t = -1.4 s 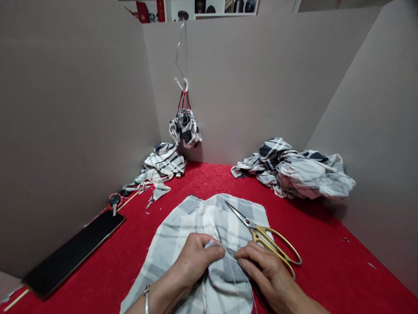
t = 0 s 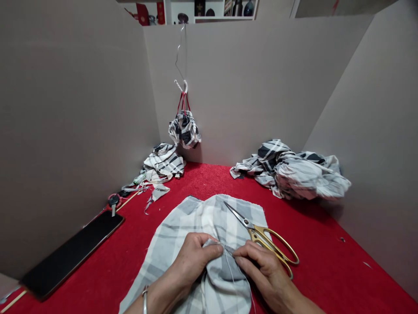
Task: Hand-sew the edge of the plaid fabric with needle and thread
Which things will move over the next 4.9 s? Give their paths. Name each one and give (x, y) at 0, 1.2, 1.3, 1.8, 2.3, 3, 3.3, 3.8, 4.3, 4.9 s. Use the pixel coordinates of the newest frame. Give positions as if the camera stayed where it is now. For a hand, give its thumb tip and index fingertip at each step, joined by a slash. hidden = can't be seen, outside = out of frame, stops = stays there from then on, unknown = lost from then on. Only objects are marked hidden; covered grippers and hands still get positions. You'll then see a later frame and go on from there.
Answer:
left hand: (225, 246)/(224, 250) (230, 256)/(229, 255) (229, 253)/(227, 253) (228, 249)/(226, 253) (230, 250)/(226, 257) (232, 251)/(226, 259) (227, 246)/(223, 251) (227, 245)/(223, 252) (228, 249)/(225, 254) (229, 262)/(225, 246)
right hand: (239, 256)/(236, 267) (240, 255)/(233, 263) (240, 256)/(233, 263) (240, 257)/(229, 260) (242, 260)/(233, 265) (240, 258)/(234, 262) (240, 257)/(233, 260) (240, 257)/(232, 260) (239, 254)/(235, 264) (238, 256)/(240, 269)

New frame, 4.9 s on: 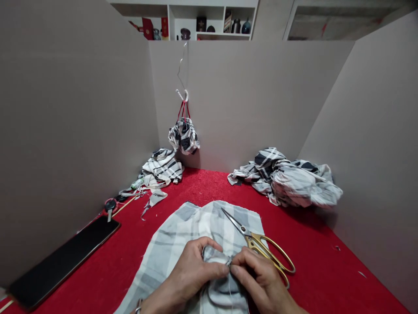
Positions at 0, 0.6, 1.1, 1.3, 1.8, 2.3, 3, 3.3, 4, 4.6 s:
left hand: (227, 269)/(223, 253) (225, 260)/(225, 264) (224, 257)/(222, 266) (225, 262)/(222, 266) (223, 267)/(213, 253) (223, 259)/(221, 268) (222, 261)/(218, 267) (223, 261)/(217, 269) (229, 266)/(219, 272) (223, 252)/(218, 260)
right hand: (235, 264)/(237, 277) (233, 270)/(230, 282) (234, 270)/(227, 275) (235, 268)/(229, 276) (234, 271)/(230, 276) (235, 267)/(229, 272) (238, 270)/(229, 270) (238, 271)/(230, 274) (238, 270)/(234, 273) (238, 262)/(232, 267)

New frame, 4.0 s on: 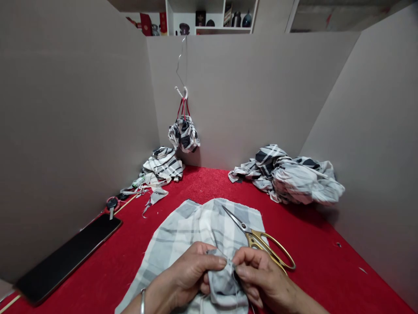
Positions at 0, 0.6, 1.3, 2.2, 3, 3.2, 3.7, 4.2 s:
small grey plaid fabric piece: (223, 282) (222, 276) (222, 276) (222, 277) (222, 277) (223, 277) (224, 280) (224, 269)
sewing needle with white thread: (233, 265) (231, 257) (230, 257) (230, 257) (230, 260) (231, 260) (233, 263) (237, 254)
left hand: (228, 263)/(219, 269) (223, 250)/(218, 257) (224, 253)/(218, 258) (225, 251)/(220, 263) (223, 253)/(220, 263) (223, 255)/(220, 264) (227, 257)/(219, 266) (222, 259)/(220, 254)
right hand: (237, 267)/(233, 270) (238, 259)/(232, 263) (236, 260)/(231, 265) (234, 261)/(228, 265) (238, 263)/(229, 264) (238, 265)/(230, 266) (236, 263)/(232, 267) (240, 255)/(236, 264)

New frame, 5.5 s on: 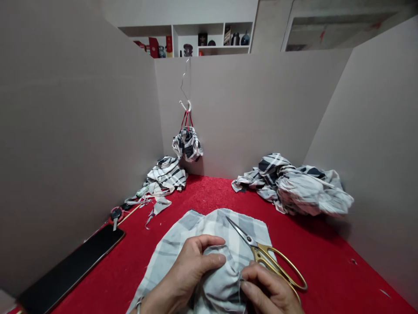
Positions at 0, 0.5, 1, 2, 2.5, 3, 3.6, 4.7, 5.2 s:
small grey plaid fabric piece: (222, 281) (222, 284) (223, 288) (222, 285) (222, 283) (222, 284) (224, 286) (224, 286) (228, 289)
sewing needle with white thread: (240, 278) (240, 277) (240, 277) (238, 271) (237, 269) (237, 269) (236, 272) (238, 271) (238, 270)
left hand: (227, 257)/(224, 242) (223, 245)/(225, 252) (233, 265)/(229, 272) (232, 256)/(231, 260) (231, 255)/(231, 258) (232, 254)/(231, 259) (233, 255)/(231, 258) (231, 256)/(230, 260) (234, 262)/(233, 269)
right hand: (243, 282)/(240, 290) (244, 280)/(241, 290) (245, 280)/(240, 288) (246, 278)/(237, 282) (246, 280)/(234, 270) (247, 282)/(234, 269) (244, 282)/(231, 277) (245, 279)/(235, 280) (245, 278)/(235, 278)

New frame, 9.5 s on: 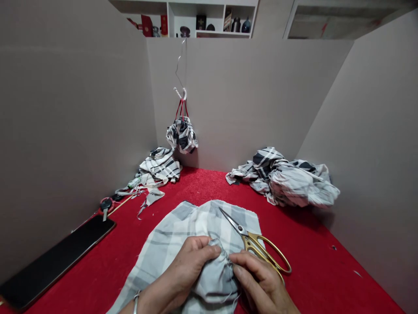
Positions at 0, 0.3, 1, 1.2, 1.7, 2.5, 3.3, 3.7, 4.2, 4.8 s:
small grey plaid fabric piece: (215, 276) (215, 276) (215, 276) (215, 278) (216, 277) (216, 278) (221, 279) (223, 279) (219, 280) (215, 279)
left hand: (222, 248)/(220, 255) (223, 250)/(219, 257) (224, 251)/(219, 259) (224, 254)/(220, 261) (225, 251)/(223, 254) (225, 250)/(222, 255) (224, 252)/(226, 257) (218, 257)/(228, 258) (228, 255)/(226, 241) (222, 245)/(221, 253)

